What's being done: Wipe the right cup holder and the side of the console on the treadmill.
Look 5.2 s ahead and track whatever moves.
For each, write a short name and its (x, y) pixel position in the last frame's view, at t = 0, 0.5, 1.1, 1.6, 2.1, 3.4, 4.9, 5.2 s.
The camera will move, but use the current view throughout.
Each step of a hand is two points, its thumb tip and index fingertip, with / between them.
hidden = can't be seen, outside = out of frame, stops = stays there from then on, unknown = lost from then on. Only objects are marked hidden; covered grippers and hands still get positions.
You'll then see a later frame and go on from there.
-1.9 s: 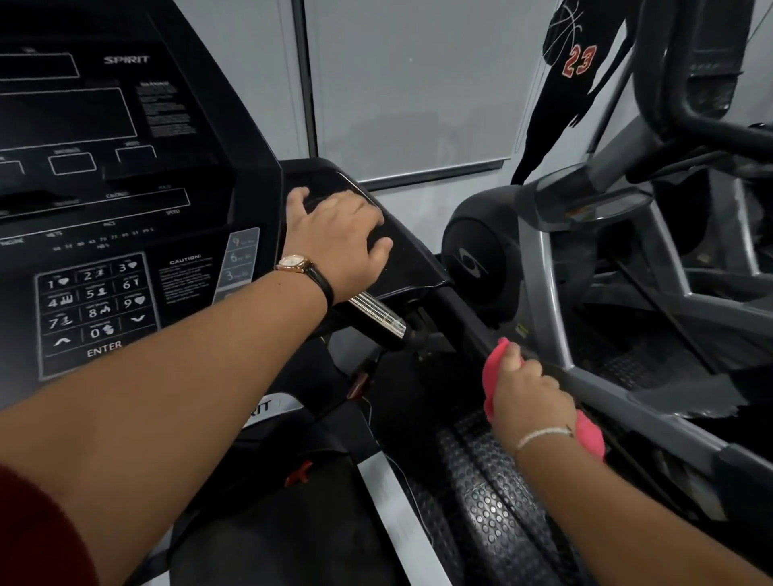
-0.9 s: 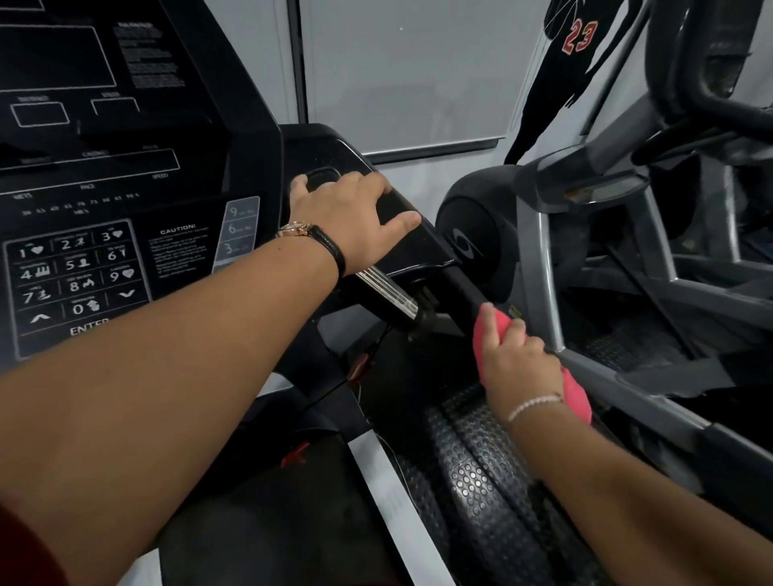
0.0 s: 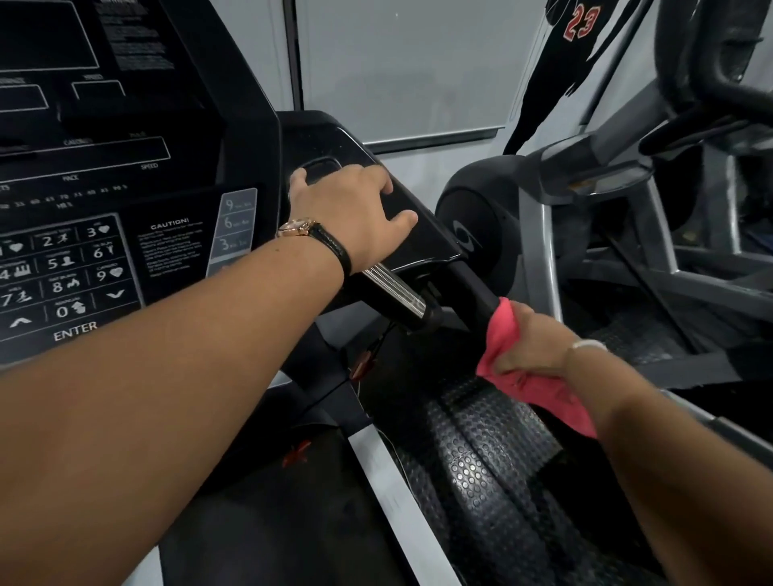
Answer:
pink cleaning cloth: (522, 372) (501, 349) (498, 334) (478, 322) (469, 323) (476, 316) (432, 333) (422, 338)
left hand: (415, 204)/(392, 183) (398, 205)/(380, 192) (403, 221)/(392, 207) (400, 221)/(390, 215) (398, 221)/(393, 209) (398, 231)/(388, 210) (388, 206)/(378, 197) (385, 206)/(377, 196)
right hand: (488, 368)/(504, 306) (489, 353)/(514, 308) (499, 338)/(506, 289) (468, 322)/(487, 289) (460, 309)/(480, 281) (446, 293)/(461, 287) (404, 281)/(396, 300) (408, 274)/(392, 300)

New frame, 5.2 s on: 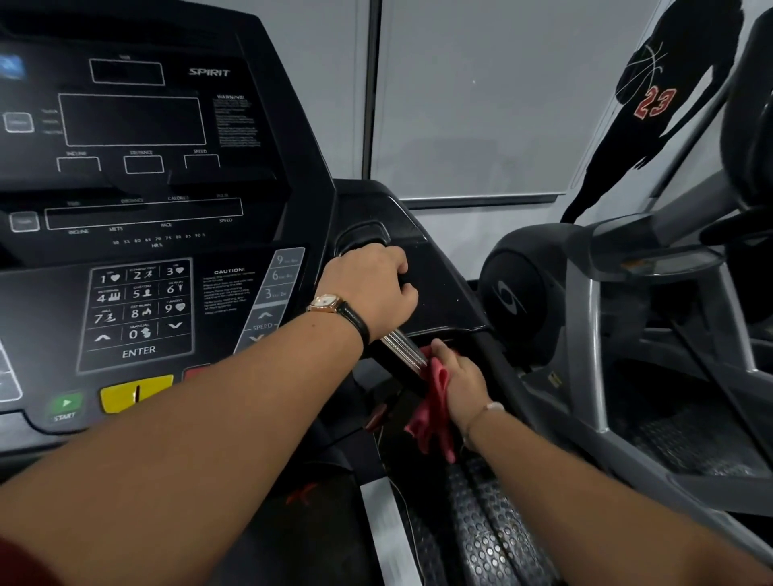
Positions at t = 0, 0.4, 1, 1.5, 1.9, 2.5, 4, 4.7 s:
pink cleaning cloth: (432, 405) (410, 380) (404, 397) (417, 391) (401, 378) (394, 376) (379, 361) (382, 351)
left hand: (410, 278)/(405, 267) (417, 275)/(407, 261) (425, 253)/(406, 260) (368, 240)/(374, 249) (333, 285)/(332, 254) (331, 287)/(333, 262) (308, 276)/(319, 241) (297, 276)/(297, 234)
right hand: (428, 340)/(409, 362) (388, 418)/(417, 321) (358, 365)/(385, 352) (373, 386)/(378, 361) (365, 360)/(394, 335) (346, 366)/(365, 334) (332, 344)/(350, 312) (318, 342)/(326, 317)

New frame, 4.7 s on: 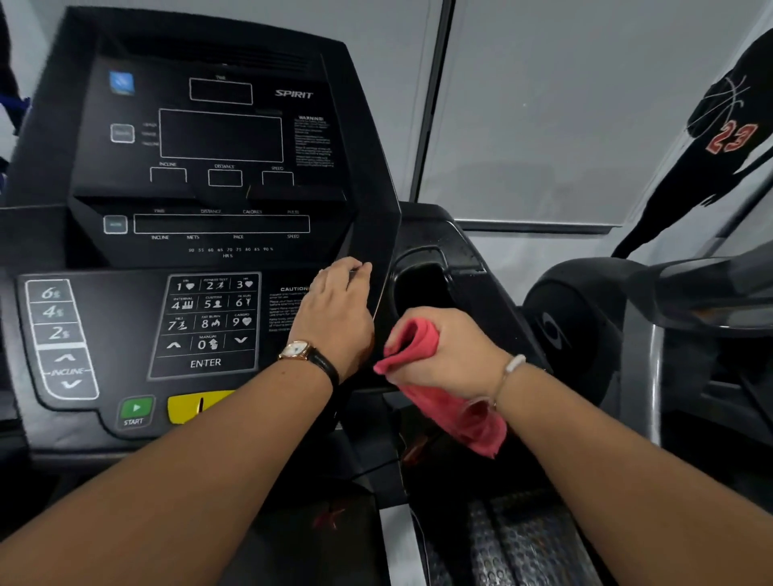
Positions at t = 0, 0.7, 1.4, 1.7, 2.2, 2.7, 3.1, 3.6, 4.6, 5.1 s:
pink cleaning cloth: (447, 393) (469, 414) (429, 375) (494, 409) (480, 356) (482, 353) (488, 358) (490, 364) (531, 383) (526, 371)
left hand: (360, 300)/(363, 257) (396, 253)/(408, 227) (398, 252)/(396, 240) stops
right hand: (379, 374)/(391, 349) (419, 408)/(419, 383) (410, 378)/(424, 324) (469, 401)/(451, 350) (461, 350)/(455, 317) (458, 334)/(466, 305) (463, 325)/(483, 298) (471, 348)/(485, 313) (519, 334)/(532, 329) (510, 322)/(537, 312)

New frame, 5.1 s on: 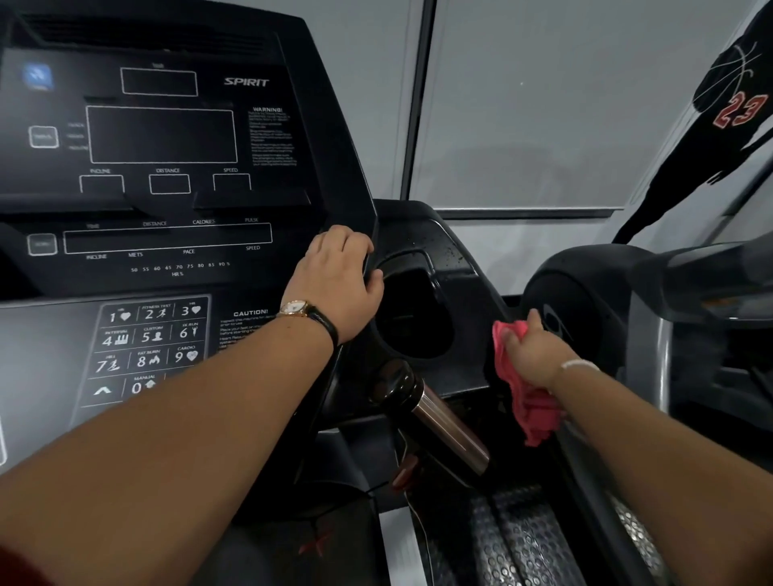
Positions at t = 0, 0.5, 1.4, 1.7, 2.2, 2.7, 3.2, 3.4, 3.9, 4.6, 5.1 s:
pink cleaning cloth: (523, 384) (512, 367) (506, 349) (490, 355) (519, 370) (492, 358) (473, 317) (478, 333) (481, 298) (454, 296) (466, 280)
left hand: (377, 266)/(367, 244) (378, 266)/(368, 245) (378, 266)/(368, 244) (379, 266)/(370, 243) (379, 268)/(373, 233) (403, 244)/(376, 206) (414, 242)/(398, 182) (414, 239)/(399, 183) (414, 243)/(399, 186) (413, 240)/(398, 179) (410, 242)/(399, 170)
right hand: (505, 330)/(535, 317) (487, 310)/(512, 323) (498, 328)/(525, 307) (474, 364)/(479, 324) (513, 344)/(541, 334) (486, 325)/(502, 314) (458, 283)/(494, 269) (446, 312)/(464, 275) (440, 288)/(461, 268) (427, 277)/(467, 238) (442, 244)/(451, 236)

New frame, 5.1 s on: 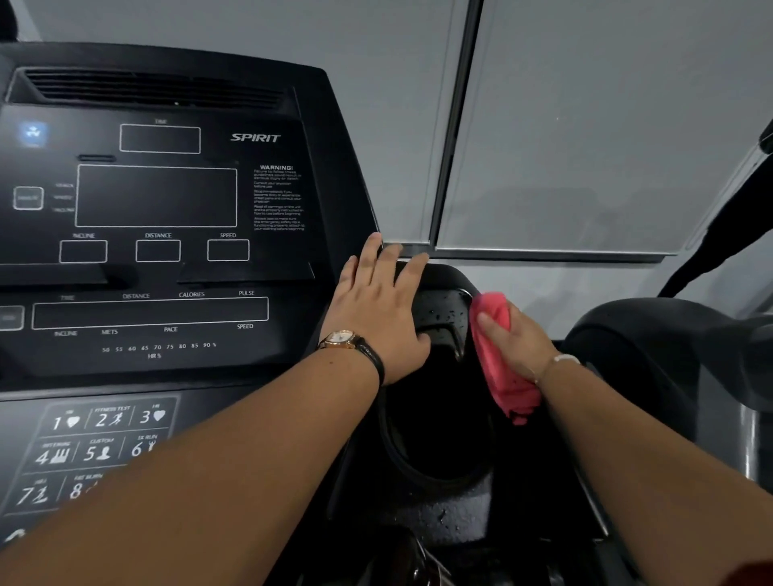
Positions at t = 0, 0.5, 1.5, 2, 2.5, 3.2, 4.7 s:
pink cleaning cloth: (501, 359) (466, 316) (424, 282) (463, 307) (445, 326) (393, 382) (415, 430)
left hand: (433, 323)/(424, 238) (388, 280)/(371, 218) (366, 284)/(377, 221) (368, 282)/(376, 220) stops
right hand: (473, 315)/(484, 302) (476, 267)/(474, 264) (418, 227)/(429, 247) (468, 259)/(471, 274) (428, 367)/(432, 297) (383, 439)/(370, 368) (403, 428)/(402, 416)

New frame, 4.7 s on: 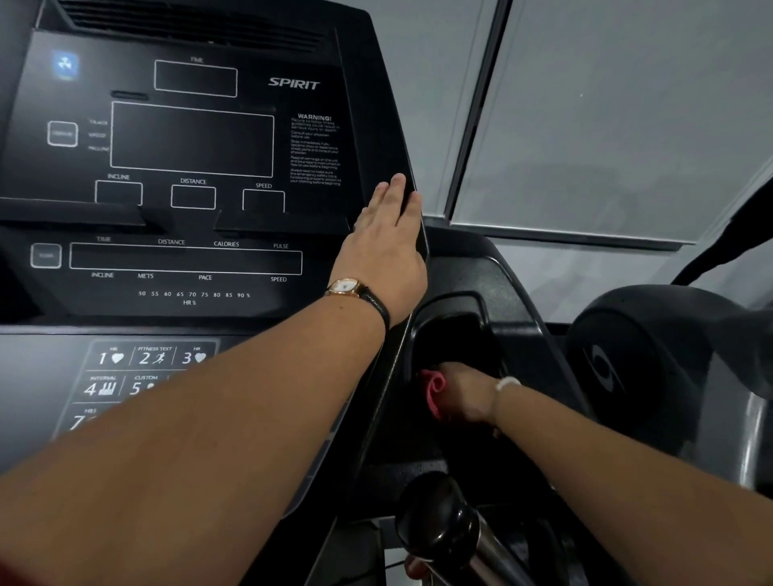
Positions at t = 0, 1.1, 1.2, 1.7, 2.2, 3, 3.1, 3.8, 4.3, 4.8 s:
pink cleaning cloth: (435, 394) (551, 365) (574, 326) (519, 405) (474, 414) (511, 360) (498, 364) (477, 344) (410, 397) (405, 418)
right hand: (424, 391)/(422, 381) (556, 366)/(566, 331) (583, 327)/(584, 291) (466, 428)/(456, 376) (421, 436)/(403, 368) (507, 381)/(524, 324) (474, 394)/(478, 336) (493, 360)/(490, 338) (399, 451)/(394, 425) (398, 469)/(391, 424)

